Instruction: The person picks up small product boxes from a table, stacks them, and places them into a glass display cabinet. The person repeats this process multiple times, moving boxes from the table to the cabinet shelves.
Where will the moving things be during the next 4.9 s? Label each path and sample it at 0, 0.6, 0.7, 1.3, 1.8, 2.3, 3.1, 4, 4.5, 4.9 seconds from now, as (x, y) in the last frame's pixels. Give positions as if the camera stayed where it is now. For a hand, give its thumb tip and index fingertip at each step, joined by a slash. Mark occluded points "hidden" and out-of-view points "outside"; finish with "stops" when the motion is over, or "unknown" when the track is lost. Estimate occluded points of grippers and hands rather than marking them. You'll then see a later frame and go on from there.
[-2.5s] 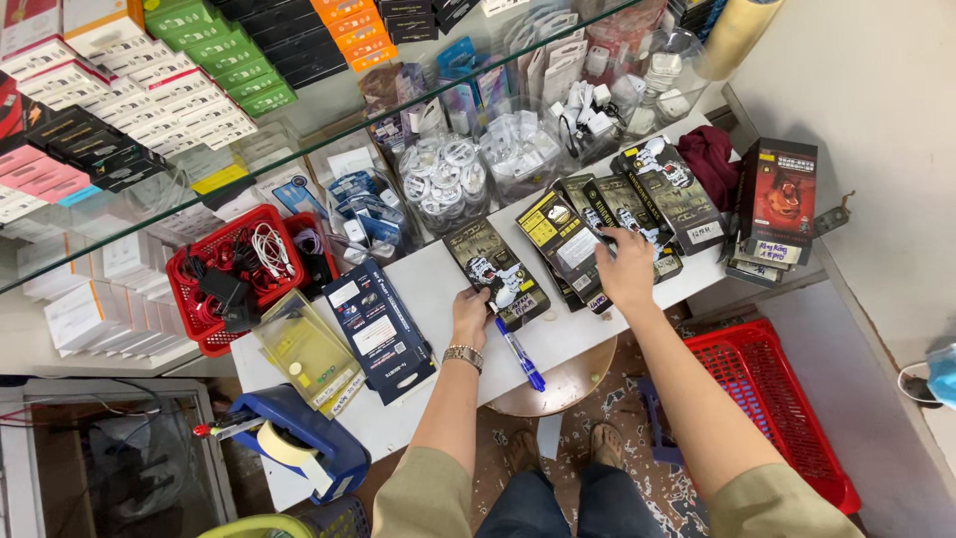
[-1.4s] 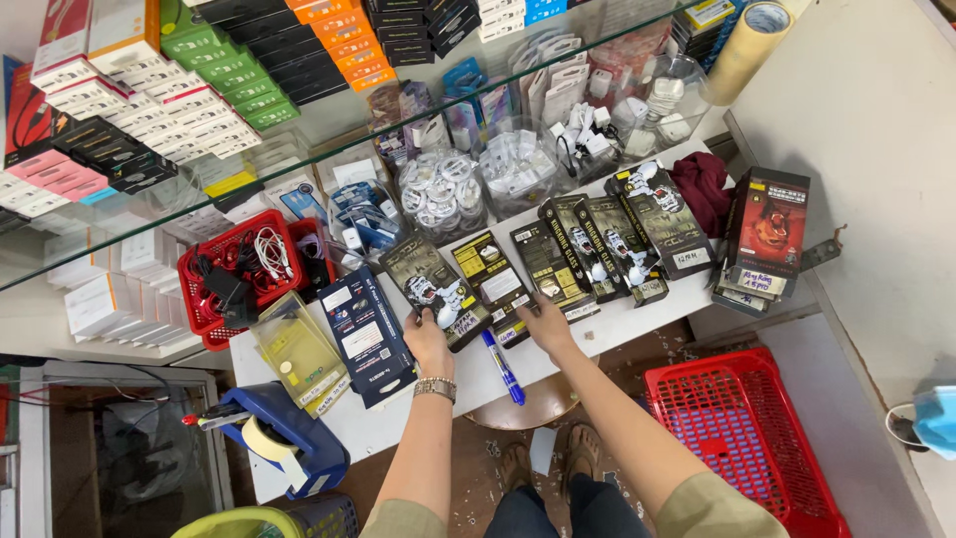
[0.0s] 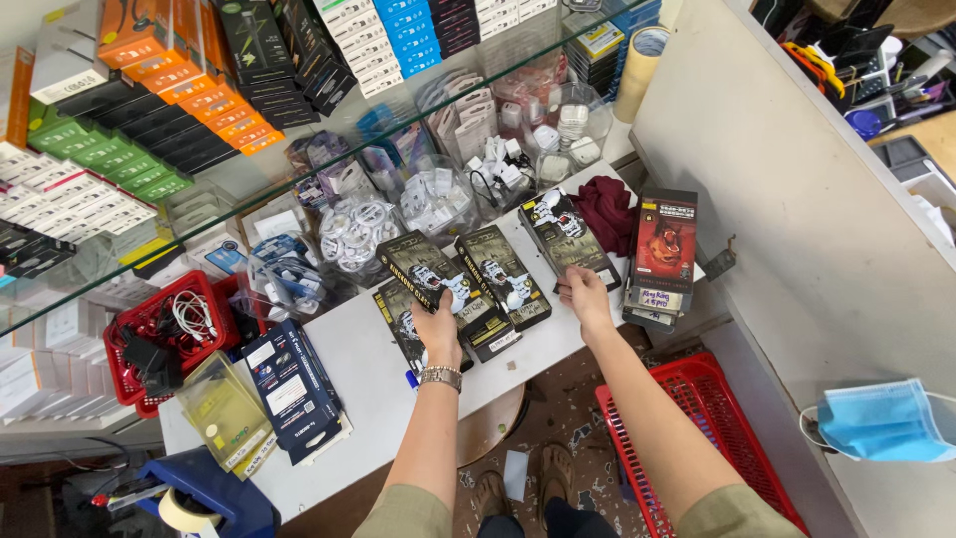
black gorilla box with white label: (569, 241) (568, 240) (568, 240) (565, 225) (474, 270) (504, 293) (674, 488) outside outside outside
black gorilla box: (433, 279) (434, 283) (439, 282) (496, 288) hidden hidden hidden hidden hidden hidden
left hand: (448, 292)/(433, 289) (444, 303)/(428, 296) (449, 298)/(431, 290) (504, 294)/(487, 289) (468, 288)/(468, 291) (480, 291)/(477, 288) (648, 455)/(661, 456) outside outside outside
right hand: (571, 270)/(568, 267) (504, 312)/(544, 268) (501, 317)/(539, 269) (559, 269)/(597, 224) (477, 328)/(499, 272) (526, 282)/(518, 286) (690, 506)/(674, 477) outside outside outside

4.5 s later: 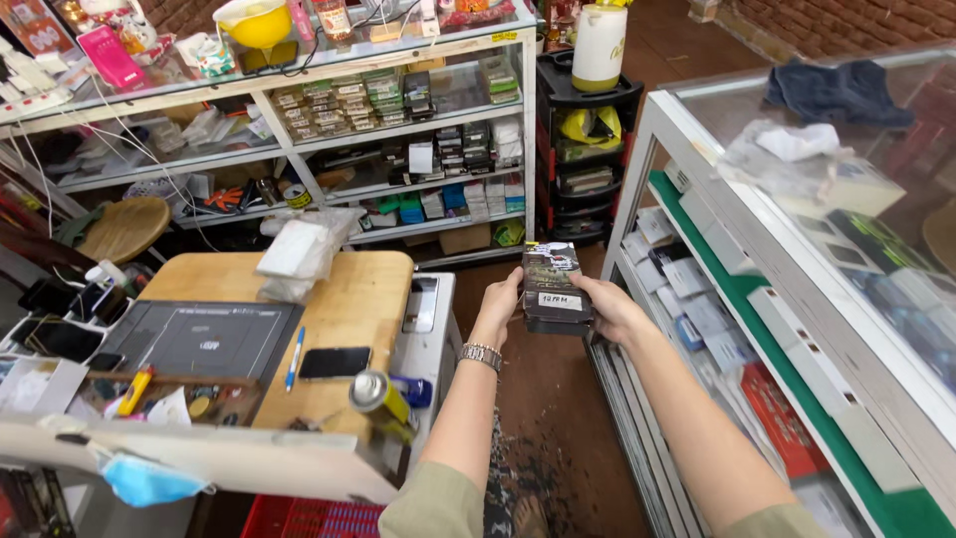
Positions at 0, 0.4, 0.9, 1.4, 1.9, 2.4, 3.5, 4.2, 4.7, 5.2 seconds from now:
black gorilla box with white label: (553, 284) (521, 198) (479, 137) (437, 113) (413, 119) (419, 120) (417, 81) (417, 81) (417, 81) hidden
left hand: (522, 267)/(533, 281) (497, 193)/(507, 207) (462, 150)/(465, 155) (429, 128)/(427, 132) (408, 131)/(403, 142) (408, 137)/(408, 147) (423, 175)/(425, 175) (408, 256)/(409, 255) (341, 345)/(344, 339) outside
right hand: (574, 275)/(562, 285) (539, 194)/(527, 206) (491, 139)/(487, 147) (449, 120)/(456, 122) (428, 119)/(431, 127) (438, 123)/(437, 132) (445, 155)/(439, 163) (432, 237)/(422, 243) (370, 305)/(357, 308) outside

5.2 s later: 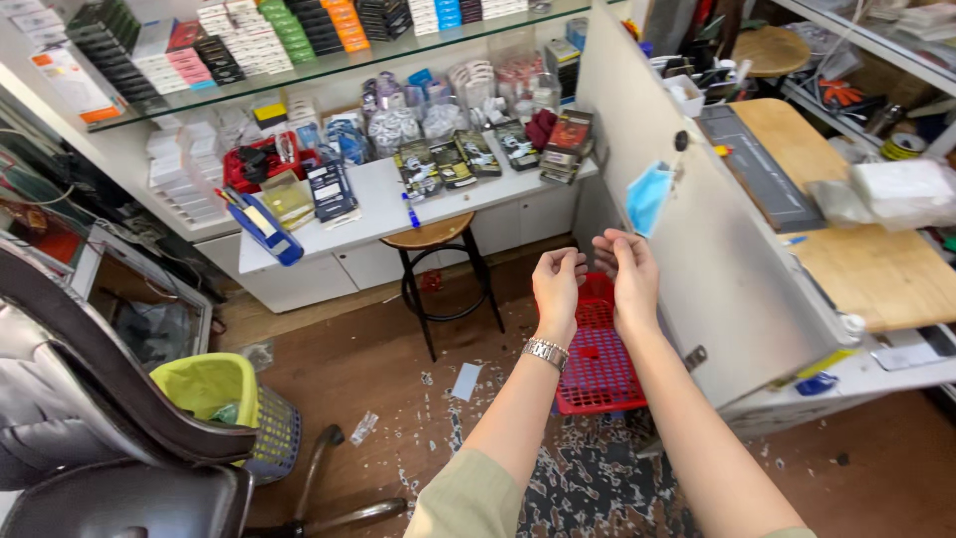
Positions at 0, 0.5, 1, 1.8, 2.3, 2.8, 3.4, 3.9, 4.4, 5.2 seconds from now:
black gorilla box with handwritten label: (417, 170) (417, 170) (417, 170) (419, 182) (410, 182) (413, 179) (415, 150) (407, 156) (410, 174) (403, 171)
black gorilla box with yellow side lettering: (478, 154) (478, 154) (478, 154) (478, 154) (460, 147) (471, 151) stops
left hand: (571, 251)/(575, 250) (436, 234)/(442, 234) (370, 187)/(375, 188) (412, 192)/(412, 195) (405, 191)/(394, 198) (401, 194)/(400, 201) (407, 172)/(412, 181) (399, 182)/(405, 187) (402, 190)/(403, 196) (529, 153)/(535, 156)
right hand: (620, 240)/(609, 234) (466, 213)/(459, 213) (436, 166)/(434, 168) (440, 187)/(451, 193) (469, 165)/(467, 172) (435, 180)/(436, 194) (433, 148)/(436, 150) (431, 163)/(431, 160) (437, 176)/(441, 176) (582, 155)/(599, 157)

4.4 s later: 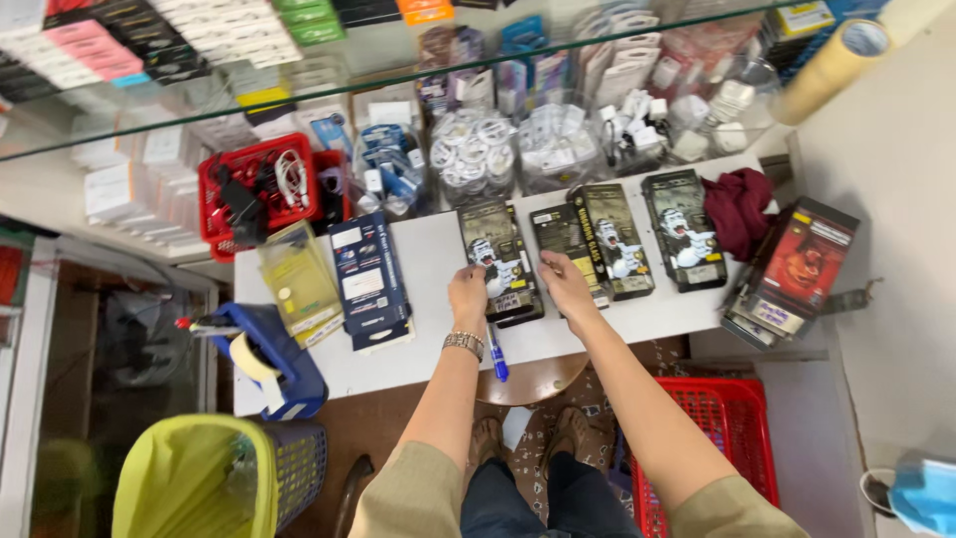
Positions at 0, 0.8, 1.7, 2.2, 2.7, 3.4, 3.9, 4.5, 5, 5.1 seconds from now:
black gorilla box with yellow side lettering: (614, 241) (614, 241) (614, 241) (614, 241) (614, 241) (614, 241) (614, 241) (601, 237) (558, 233) (557, 231)
black gorilla box with handwritten sticker: hidden hidden hidden (732, 328) (732, 328) (714, 289) (660, 186) (530, 234) (539, 254) (539, 252)
stack of red and black boxes: (796, 269) (764, 268) (784, 265) (791, 260) (774, 269) (789, 272) (768, 263) (761, 278) stops
left hand: (478, 266)/(476, 266) (708, 269)/(710, 264) (763, 267)/(746, 283) (777, 256)/(760, 273) (700, 278)/(693, 286) (706, 285)/(689, 288) (627, 211)/(625, 211) (526, 256)/(511, 253) (538, 255)/(536, 270) (551, 255)/(539, 266)
right hand: (541, 267)/(544, 256) (790, 280)/(812, 281) (799, 284)/(786, 286) (805, 282)/(794, 282) (788, 296)/(774, 300) (803, 294)/(782, 294) (751, 283)/(791, 286) (582, 283)/(625, 244) (551, 280)/(582, 235) (553, 284)/(582, 238)

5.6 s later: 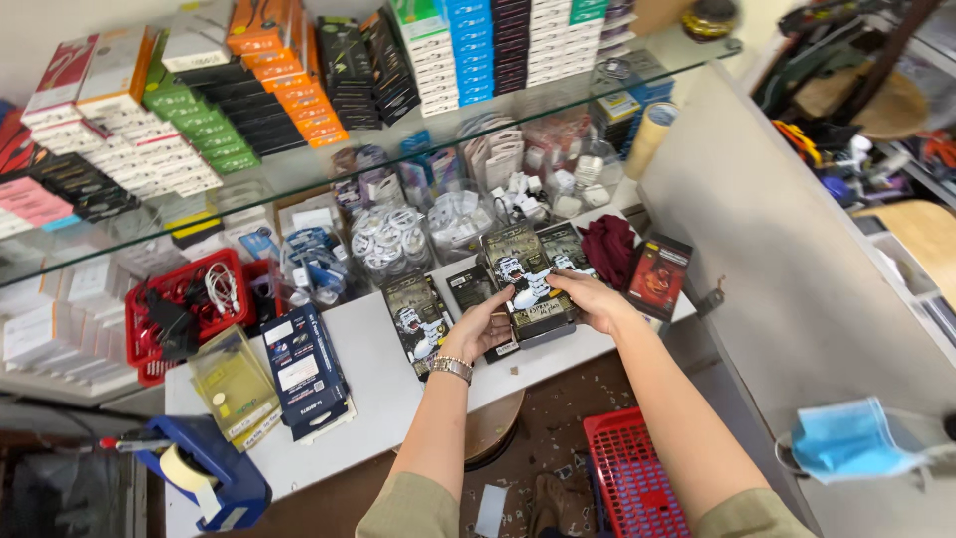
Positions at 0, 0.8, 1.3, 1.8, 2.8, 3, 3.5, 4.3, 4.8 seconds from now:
black gorilla box with yellow side lettering: (527, 279) outside outside outside outside outside outside outside outside
left hand: (513, 285)/(515, 305) outside outside outside outside outside outside outside outside
right hand: (550, 279)/(548, 275) outside outside outside outside outside outside outside outside

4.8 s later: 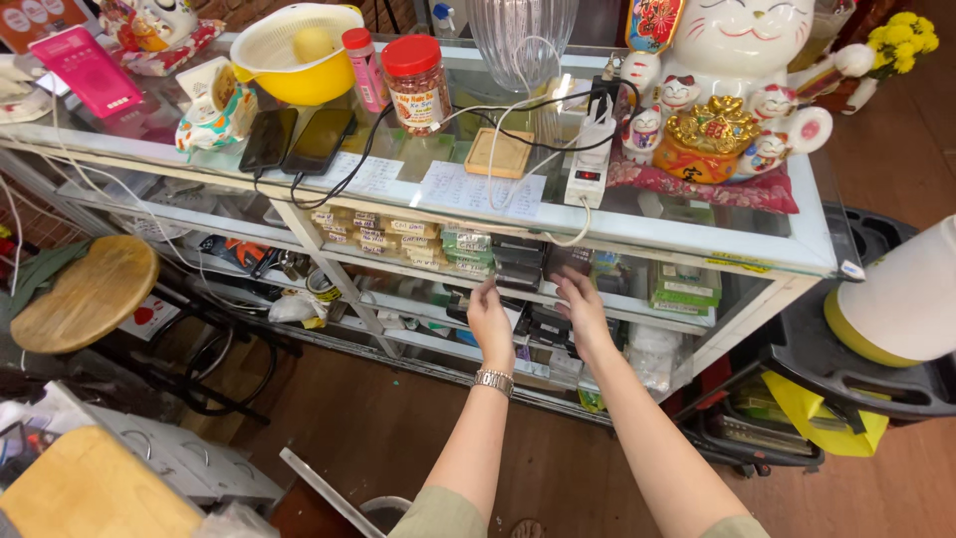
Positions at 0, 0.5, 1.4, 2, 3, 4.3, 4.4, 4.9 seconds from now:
left hand: (491, 285)/(493, 277) (497, 370)/(507, 360) outside outside unknown
right hand: (567, 280)/(565, 267) (552, 357)/(540, 348) outside outside unknown

